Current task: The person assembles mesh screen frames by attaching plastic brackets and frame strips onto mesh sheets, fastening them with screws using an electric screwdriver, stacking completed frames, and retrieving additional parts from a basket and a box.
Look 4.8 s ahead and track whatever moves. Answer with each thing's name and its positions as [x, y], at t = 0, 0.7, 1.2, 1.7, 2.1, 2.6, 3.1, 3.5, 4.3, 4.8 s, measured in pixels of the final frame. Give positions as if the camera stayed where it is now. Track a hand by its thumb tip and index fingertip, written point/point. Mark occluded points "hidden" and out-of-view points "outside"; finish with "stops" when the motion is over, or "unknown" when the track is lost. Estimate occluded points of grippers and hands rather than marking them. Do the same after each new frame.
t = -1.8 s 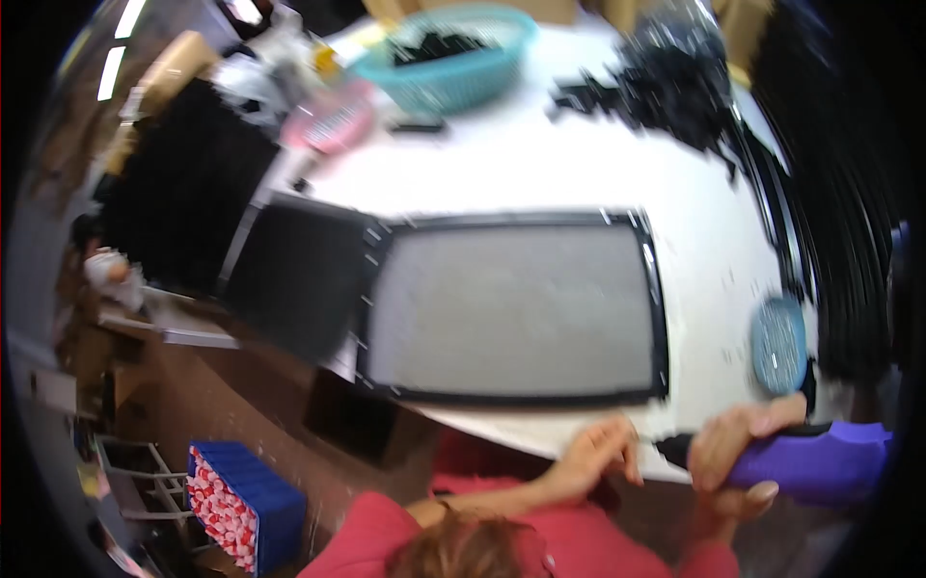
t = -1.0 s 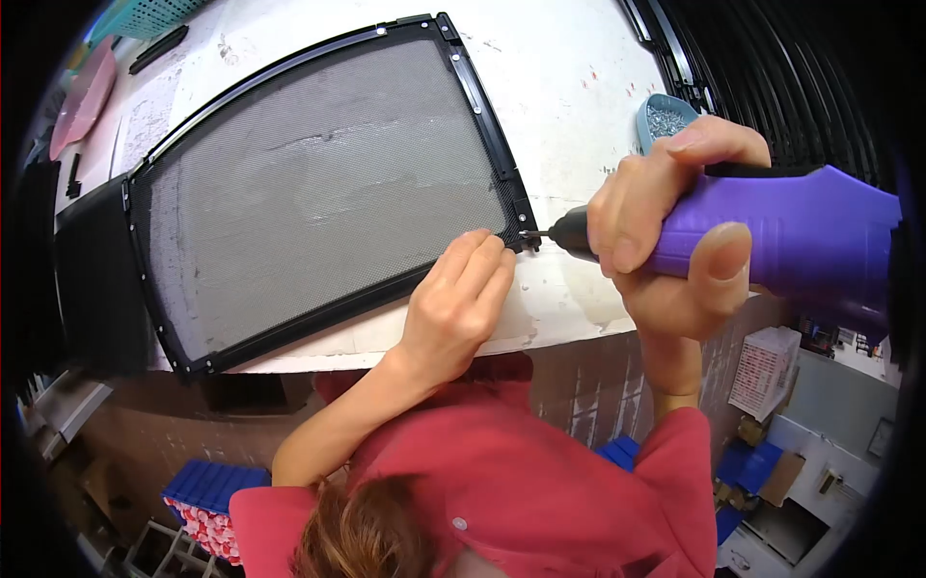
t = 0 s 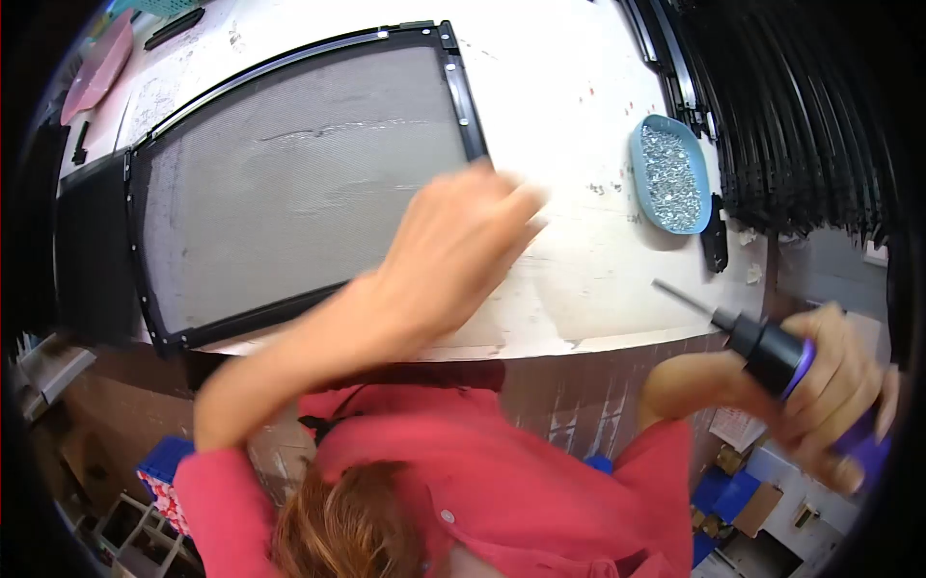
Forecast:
purple electric screwdriver: [810, 387] [775, 409] [738, 392] [703, 335] [637, 284] [647, 285] [642, 299] [717, 321] [764, 413] [711, 413]
small silver screw: hidden hidden [535, 303] [441, 278] [426, 266] stops
left hand: [522, 239]/[522, 219] [702, 187]/[696, 180] [513, 300]/[516, 318] [436, 292]/[387, 196] [433, 286]/[414, 225] [435, 288]/[416, 230] [433, 287]/[414, 230] [429, 289]/[415, 235] [678, 160]/[674, 160] [466, 290]/[481, 249]
right hand: [825, 487]/[857, 435] [792, 470]/[819, 403] [753, 537]/[792, 419] [641, 461]/[586, 276] [454, 335]/[418, 166] [455, 390]/[413, 194] [432, 400]/[414, 223] [616, 546]/[641, 246] [743, 478]/[802, 391] outside/[764, 457]

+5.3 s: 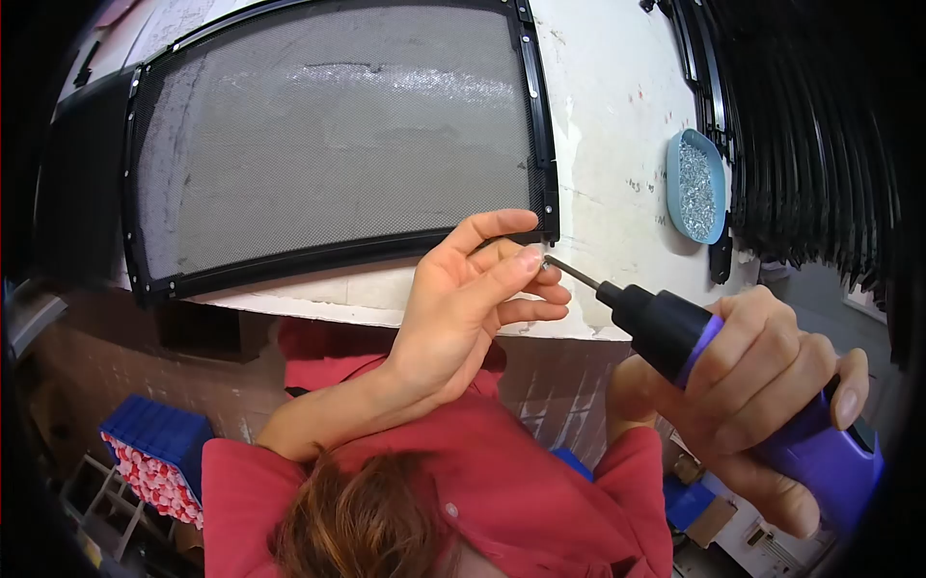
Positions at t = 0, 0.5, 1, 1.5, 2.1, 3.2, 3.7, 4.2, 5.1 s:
purple electric screwdriver: [752, 390] [759, 379] [775, 342] [740, 183] [765, 310] [763, 378] stops
black-framed mesh screen: [336, 142] [336, 142] [336, 142] [336, 142] [336, 142] [276, 131] [257, 19] hidden hidden
small silver screw: [544, 262] [549, 255] [557, 257] [548, 144] [538, 153] hidden hidden hidden hidden
left hand: [529, 253]/[535, 221] [537, 230]/[536, 201] [551, 221]/[552, 196] [534, 248]/[534, 195] [467, 271]/[472, 187] [135, 243]/[99, 236] [83, 294]/[98, 259] unknown
right hand: [753, 558]/[826, 408] [795, 512]/[834, 347] [846, 402]/[847, 268] [813, 162]/[720, 54] [746, 371]/[786, 265] [764, 153]/[643, 87] [674, 141]/[670, 78] [796, 49]/[798, 23] [397, 129]/[396, 46]

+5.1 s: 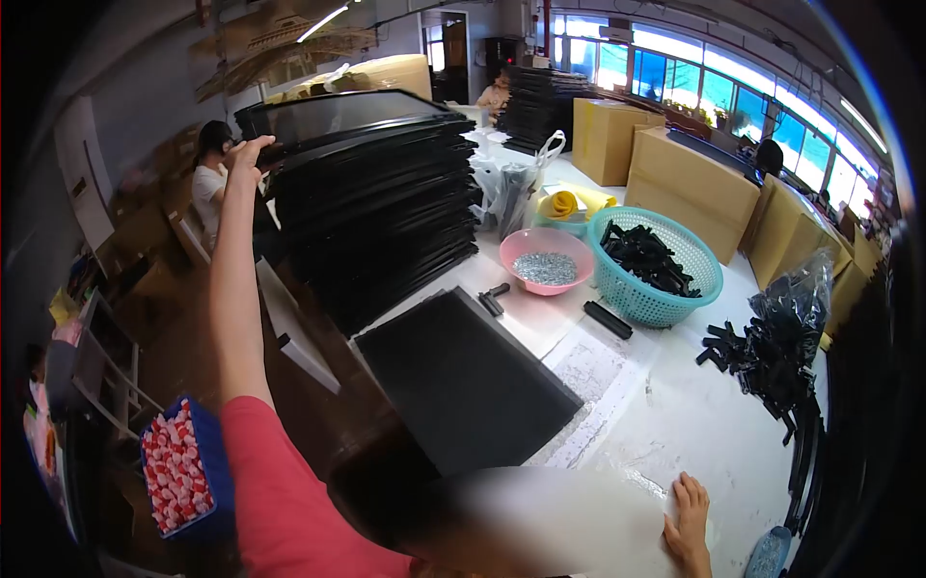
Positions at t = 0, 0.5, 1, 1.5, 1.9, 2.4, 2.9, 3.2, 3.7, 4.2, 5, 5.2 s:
black-framed mesh screen: [354, 118] [423, 151] hidden hidden hidden hidden hidden hidden hidden hidden hidden hidden
gray mesh sheet: hidden hidden [486, 394] [639, 490] [664, 504] [663, 506] [663, 506] [663, 506] [663, 506] [663, 506] [676, 501] [678, 501]
black L-shaped corner bracket: hidden hidden hidden hidden hidden hidden hidden [771, 391] [707, 496] [634, 577] [619, 561] [619, 561]
left hand: [272, 132]/[267, 135] [400, 213]/[386, 179] [464, 464]/[491, 455] [663, 551]/[685, 532] [637, 556]/[654, 535] outside/[648, 577] [641, 570]/[652, 554] [642, 570]/[653, 554] [659, 558]/[675, 523] outside [613, 574]/[617, 569] [613, 573]/[618, 569]
right hand: [659, 521]/[678, 486] [667, 515]/[680, 484] [671, 512]/[680, 485] [724, 518]/[721, 499] [797, 483]/[803, 477] [777, 429]/[786, 413] [771, 425]/[775, 416] [758, 414]/[767, 406] [726, 496]/[709, 505] [653, 545]/[648, 534] [678, 559]/[672, 550] [680, 558]/[674, 547]

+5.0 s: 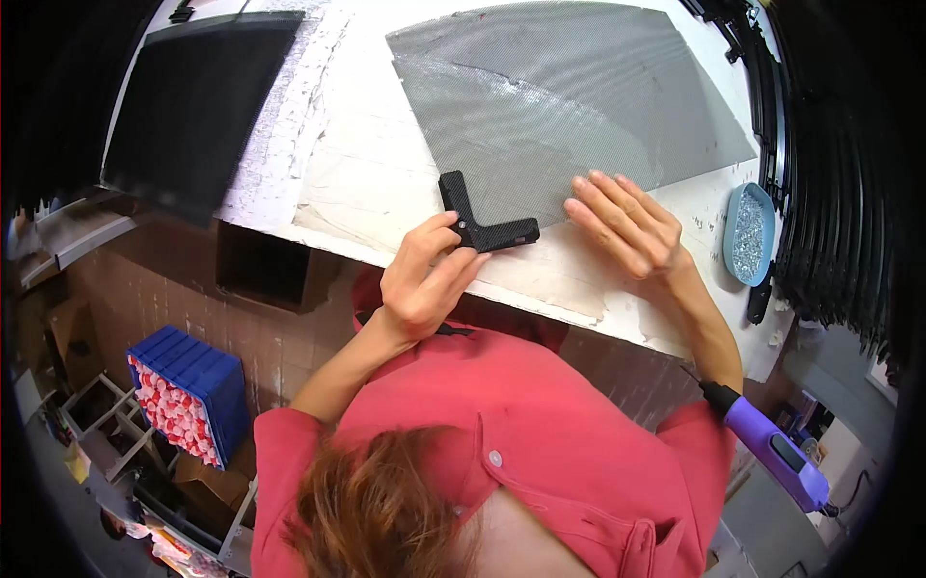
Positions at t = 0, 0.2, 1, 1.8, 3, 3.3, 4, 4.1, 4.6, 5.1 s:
purple electric screwdriver: [770, 448] [770, 448] [770, 448] [770, 448] [723, 409] [714, 400] [670, 224] [663, 217] [659, 290] [793, 433]
gray mesh sheet: [564, 108] [570, 109] [584, 107] [584, 107] [584, 107] [584, 107] [584, 107] [584, 107] [584, 107] [512, 43]
black L-shaped corner bracket: [475, 228] [476, 228] [493, 208] [485, 208] [485, 208] [485, 208] [482, 207] [483, 206] [472, 203] [358, 159]
small silver screw: hidden hidden hidden [676, 285] [529, 313] [522, 310] [449, 189] [450, 188] hidden hidden
left hand: [476, 254]/[471, 248] [477, 252]/[473, 246] [490, 230]/[505, 209] [661, 293]/[665, 295] [528, 303]/[532, 313] [523, 305]/[529, 323] [510, 226]/[494, 144] [511, 230]/[496, 146] [492, 231]/[486, 147] [460, 169]/[473, 130]
right hand: [596, 214]/[575, 196] [598, 210]/[577, 190] [739, 251]/[749, 230] [670, 284]/[669, 263] [684, 508]/[730, 432] [667, 494]/[701, 422] [636, 193]/[607, 119] [600, 195]/[587, 137] [544, 335]/[590, 263] [766, 143]/[782, 150]

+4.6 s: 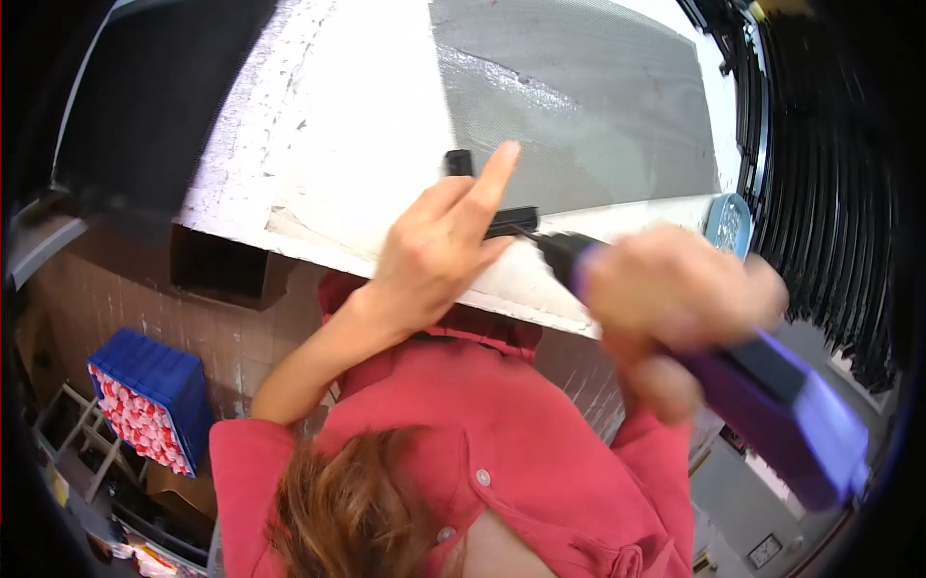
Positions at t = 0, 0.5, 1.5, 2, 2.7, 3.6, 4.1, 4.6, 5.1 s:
purple electric screwdriver: [716, 354] [737, 436] stops
gray mesh sheet: [572, 101] [520, 35] [582, 29] [582, 29] [569, 41] [530, 25] [528, 27] [489, 31] [512, 82]
black L-shaped corner bracket: [480, 214] [350, 157] [356, 128] [356, 128] [367, 173] [313, 206] [332, 224] [311, 286] [376, 302]
long black frame strip: hidden [758, 152] [526, 131] [618, 98] [595, 164] [602, 165] [605, 166] [600, 172] [604, 215]
left hand: [496, 243]/[509, 157] [464, 173]/[483, 132] [455, 78]/[488, 79] [385, 160]/[268, 117] [389, 143]/[379, 97] [335, 172]/[315, 101] [353, 184]/[332, 107] [364, 194]/[336, 101] [428, 228]/[382, 130]
right hand: [630, 405]/[677, 339] [751, 157]/[763, 163] [656, 204]/[669, 176] [648, 102]/[634, 80] [593, 158]/[588, 134] unknown

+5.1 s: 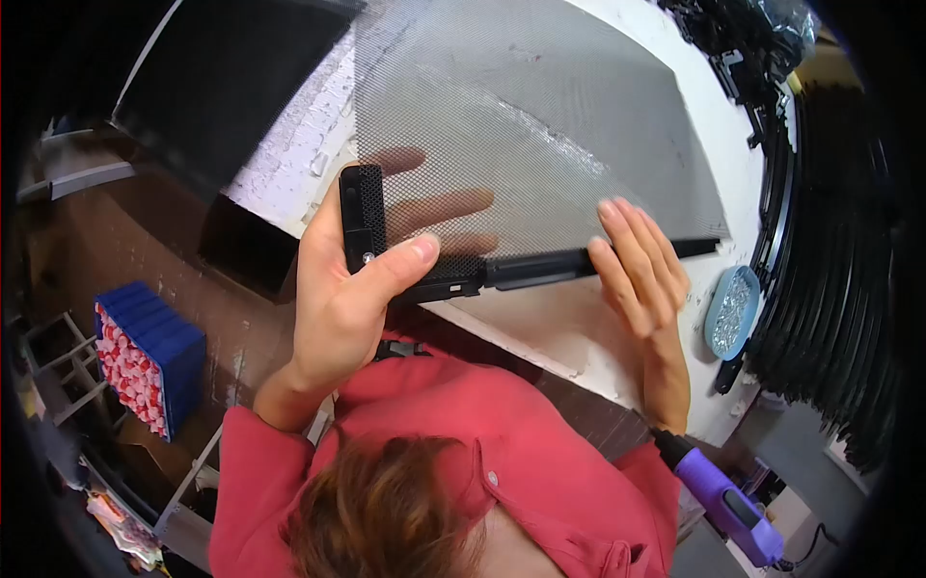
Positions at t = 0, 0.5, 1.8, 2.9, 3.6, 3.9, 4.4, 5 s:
purple electric screwdriver: [721, 500] [721, 500] [721, 500] [721, 500] [721, 500] [721, 500] [725, 472] [666, 497]
gray mesh sheet: [528, 130] [566, 171] [587, 172] stops
black L-shaped corner bracket: [379, 267] [433, 274] [455, 243] [465, 264] stops
long black frame strip: [600, 260] [599, 292] [614, 282] [605, 285] stops
small silver screw: hidden hidden hidden hidden hidden [665, 352] [598, 353] [524, 352]
left hand: [435, 233]/[417, 153] [472, 250]/[469, 198] [519, 286]/[525, 250] [535, 290]/[545, 255] [687, 337]/[696, 327] [662, 349]/[653, 348] [529, 345]/[540, 350] [524, 327]/[525, 358]
right hand: [600, 244]/[589, 230] [565, 290]/[550, 276] [608, 302]/[628, 231] [744, 309]/[745, 305] [680, 348]/[676, 333] [709, 371]/[714, 242] [726, 543]/[769, 471] [635, 565]/[691, 502]

